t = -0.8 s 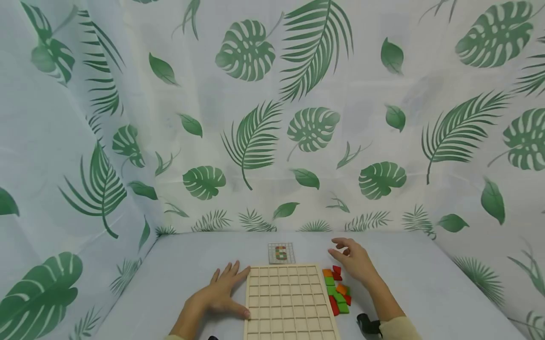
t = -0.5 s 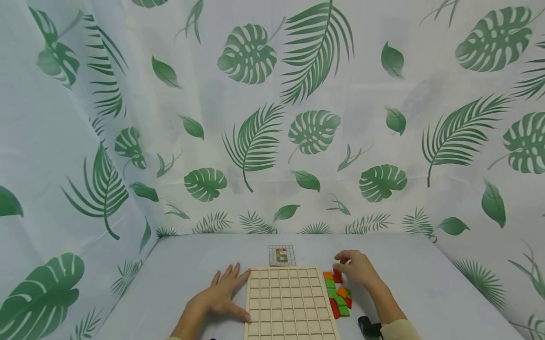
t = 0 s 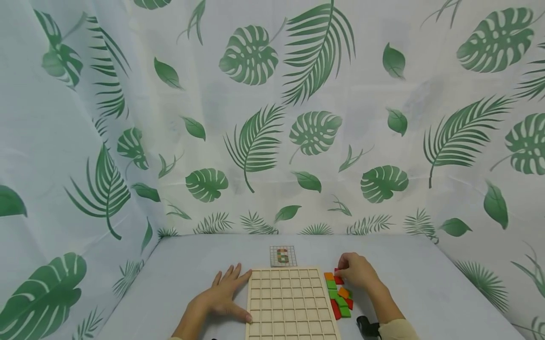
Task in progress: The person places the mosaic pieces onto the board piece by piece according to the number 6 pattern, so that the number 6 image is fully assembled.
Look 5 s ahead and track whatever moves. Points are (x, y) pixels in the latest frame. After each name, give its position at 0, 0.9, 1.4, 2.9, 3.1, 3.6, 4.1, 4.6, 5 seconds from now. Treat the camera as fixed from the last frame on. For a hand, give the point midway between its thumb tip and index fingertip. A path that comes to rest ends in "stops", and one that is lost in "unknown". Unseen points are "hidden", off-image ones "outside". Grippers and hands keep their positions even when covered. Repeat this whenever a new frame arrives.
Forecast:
red quarter-circle mosaic tile: (337, 272) (335, 263) (320, 256) (283, 269) (281, 272) (277, 278) (277, 283) stops
right hand: (346, 272) (341, 260) (326, 252) (292, 268) (289, 272) (285, 279) (286, 284) stops

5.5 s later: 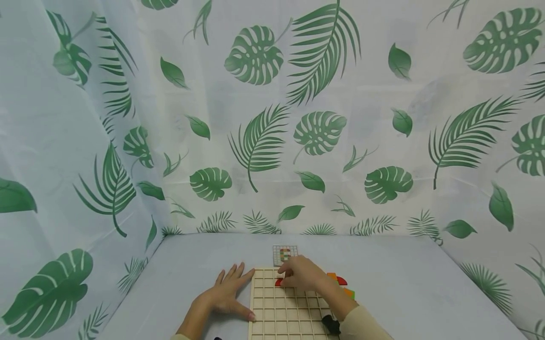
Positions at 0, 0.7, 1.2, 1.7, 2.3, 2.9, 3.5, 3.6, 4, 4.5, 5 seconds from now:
orange square mosaic tile: (332, 276) (332, 276) (332, 276) (332, 276) (330, 276) (330, 276) (329, 274) (329, 273) (325, 267) (311, 270) (302, 271)
right hand: (288, 277) (316, 257) (328, 258) (336, 266) (338, 273) (338, 274) (337, 275) (337, 274) (332, 265) (320, 266) (309, 269)

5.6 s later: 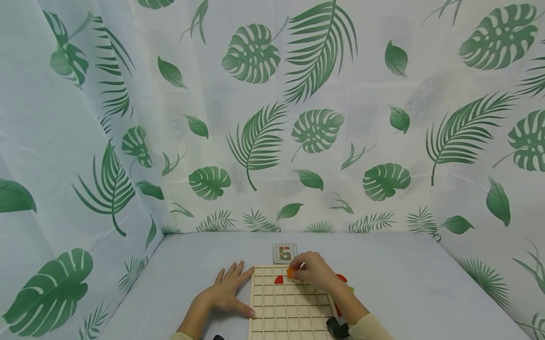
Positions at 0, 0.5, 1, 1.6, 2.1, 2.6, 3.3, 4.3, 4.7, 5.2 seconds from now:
right hand: (300, 272) (297, 273) (296, 276) (295, 278) (295, 279) (297, 277) (313, 259) (338, 263) (345, 272) (348, 278)

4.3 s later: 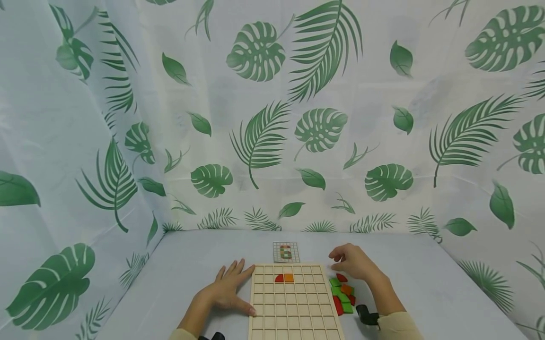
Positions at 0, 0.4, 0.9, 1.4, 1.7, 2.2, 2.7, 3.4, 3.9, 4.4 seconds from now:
red quarter-circle mosaic tile: (341, 278) (341, 278) (340, 278) (339, 276) (338, 276) (338, 276) (336, 269) (317, 261) (305, 266) (302, 269)
right hand: (339, 263) (346, 272) (348, 278) (349, 277) (348, 277) (347, 278) (342, 270) (323, 261) (312, 267) (308, 269)

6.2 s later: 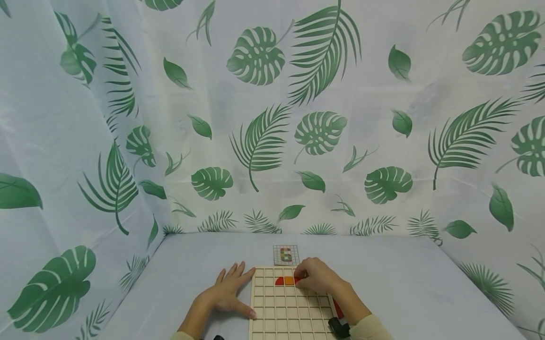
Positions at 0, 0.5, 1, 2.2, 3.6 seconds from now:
right hand: (304, 281) (304, 281) (305, 281) (324, 267) (341, 284)

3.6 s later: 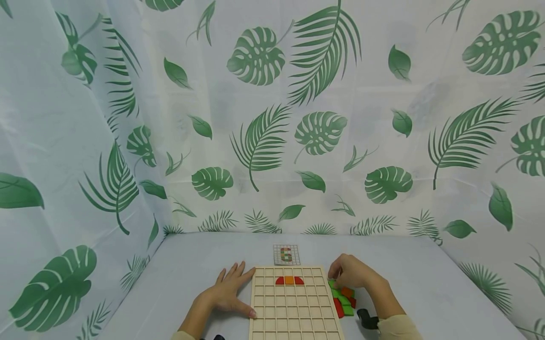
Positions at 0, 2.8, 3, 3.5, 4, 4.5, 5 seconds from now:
green square mosaic tile: (332, 283) (309, 269) (306, 270) (300, 272) (295, 271) (287, 279) (283, 285)
right hand: (342, 284) (316, 270) (312, 271) (306, 272) (302, 272) (294, 281) (290, 286)

